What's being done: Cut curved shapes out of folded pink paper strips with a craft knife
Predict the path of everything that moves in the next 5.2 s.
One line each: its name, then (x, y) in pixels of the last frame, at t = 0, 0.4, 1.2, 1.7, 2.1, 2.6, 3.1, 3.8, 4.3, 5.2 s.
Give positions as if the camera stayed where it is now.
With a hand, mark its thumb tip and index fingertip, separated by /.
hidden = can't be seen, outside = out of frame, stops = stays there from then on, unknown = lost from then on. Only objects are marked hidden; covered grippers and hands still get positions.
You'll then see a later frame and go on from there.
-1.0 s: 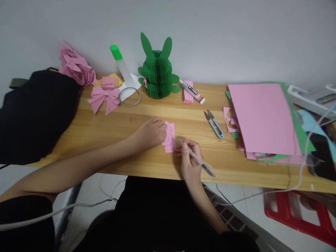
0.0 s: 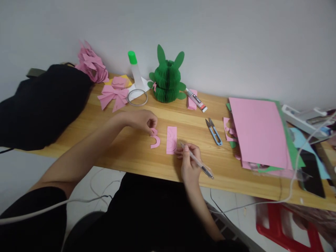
folded pink paper strip with traced curves: (172, 141) (172, 141) (172, 140) (178, 130) (183, 128) (186, 114) (198, 97) (192, 99) (192, 100) hidden
pink 3-shaped paper template: (155, 139) (155, 150) (155, 147) stops
translucent white pen: (197, 162) (198, 154) (197, 148) stops
B-7000 glue tube: (196, 99) (196, 99) (196, 99) (196, 99) (196, 99) (195, 97) (210, 93) (202, 95) (197, 98) (199, 98)
left hand: (154, 134)/(152, 129) (164, 145)/(168, 126) (168, 144)/(169, 127) (170, 131)/(170, 136) (178, 131)/(174, 136) (186, 117)/(183, 116) (196, 103)/(192, 100) (191, 105)/(186, 101) (183, 121)/(178, 118) (192, 115)/(188, 111)
right hand: (186, 147)/(184, 147) (197, 145)/(193, 142) (174, 128)/(177, 130) (181, 114)/(187, 118) (188, 113)/(192, 116) (194, 101)/(196, 100) (208, 103)/(211, 103) (202, 105)/(204, 104) (198, 105)/(200, 103) (192, 111)/(195, 110)

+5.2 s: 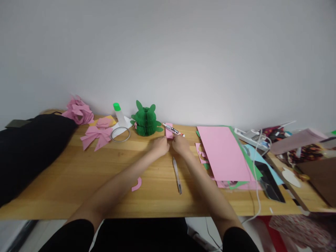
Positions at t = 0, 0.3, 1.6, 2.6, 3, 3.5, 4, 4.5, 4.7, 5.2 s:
pink 3-shaped paper template: (138, 184) (138, 184) (138, 184) (138, 184) (138, 184) (138, 184) (138, 184) (138, 184) (138, 184) (135, 166)
B-7000 glue tube: (174, 130) (173, 130) (173, 125) (178, 128) (181, 129) (191, 134) (194, 134) (193, 134) (192, 135) (174, 126)
left hand: (170, 144)/(167, 141) (170, 141)/(166, 136) (171, 135)/(167, 132) (172, 138)/(169, 134) (171, 139)/(170, 134) (177, 136)/(177, 126) (170, 143)/(178, 124) (172, 143)/(179, 125) (173, 152)/(176, 139) (161, 176)/(164, 168)
right hand: (170, 141)/(173, 139) (175, 133)/(177, 130) (172, 127)/(171, 127) unknown

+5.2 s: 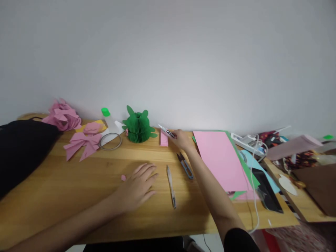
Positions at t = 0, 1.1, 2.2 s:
pink 3-shaped paper template: (124, 178) (127, 212) (127, 212)
translucent white pen: (171, 187) (169, 176) (175, 176)
B-7000 glue tube: (169, 132) (167, 140) (167, 140)
left hand: (153, 189)/(157, 179) (110, 208)/(117, 198) (133, 185)/(140, 180)
right hand: (169, 137)/(171, 137) (174, 186)/(172, 183) (211, 180)/(213, 173)

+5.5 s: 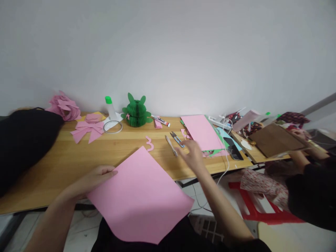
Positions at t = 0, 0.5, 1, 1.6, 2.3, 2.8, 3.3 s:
pink 3-shaped paper template: (150, 143) (150, 143) (150, 143) (149, 136) (192, 127) stops
translucent white pen: (171, 146) (171, 146) (171, 146) (171, 146) (171, 146) (172, 136) (175, 139)
large pink paper sheet: (139, 197) (142, 189) (139, 190) (137, 179) (128, 160) (125, 156) (145, 154)
left hand: (124, 174)/(116, 182) (116, 171)/(113, 177) (114, 170)/(109, 180) (112, 164)/(106, 178) (99, 154)/(94, 162) (97, 152)/(90, 159) (141, 151)/(144, 148)
right hand: (176, 150)/(176, 148) (197, 142)/(197, 138) (155, 146)/(158, 143) (153, 135)/(156, 137) (181, 135)/(183, 138) (176, 140)/(177, 141) (158, 145)/(155, 144)

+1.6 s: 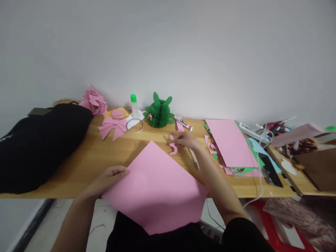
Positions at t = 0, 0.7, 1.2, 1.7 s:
pink 3-shaped paper template: (173, 145) (222, 137) stops
translucent white pen: (195, 160) (195, 160) (197, 145) (200, 150)
large pink paper sheet: (156, 190) (148, 164) (146, 161) (166, 162)
left hand: (133, 170)/(127, 181) (123, 158)/(117, 162) (121, 156)/(114, 158) (164, 162)/(165, 155)
right hand: (175, 140)/(177, 142) (206, 144)/(207, 148) (199, 149)/(199, 149) (180, 154)/(176, 151)

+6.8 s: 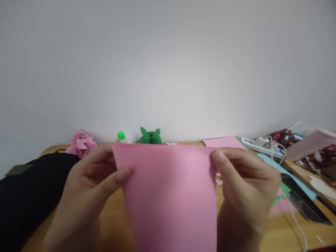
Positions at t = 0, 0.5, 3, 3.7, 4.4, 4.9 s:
large pink paper sheet: (171, 196) (173, 198) (178, 195) (181, 193) (177, 187) (176, 192)
right hand: (210, 153)/(210, 157) (216, 152)/(217, 156) (220, 148)/(224, 150) (220, 146)/(225, 147) (219, 148)/(224, 150) (214, 150)/(215, 153)

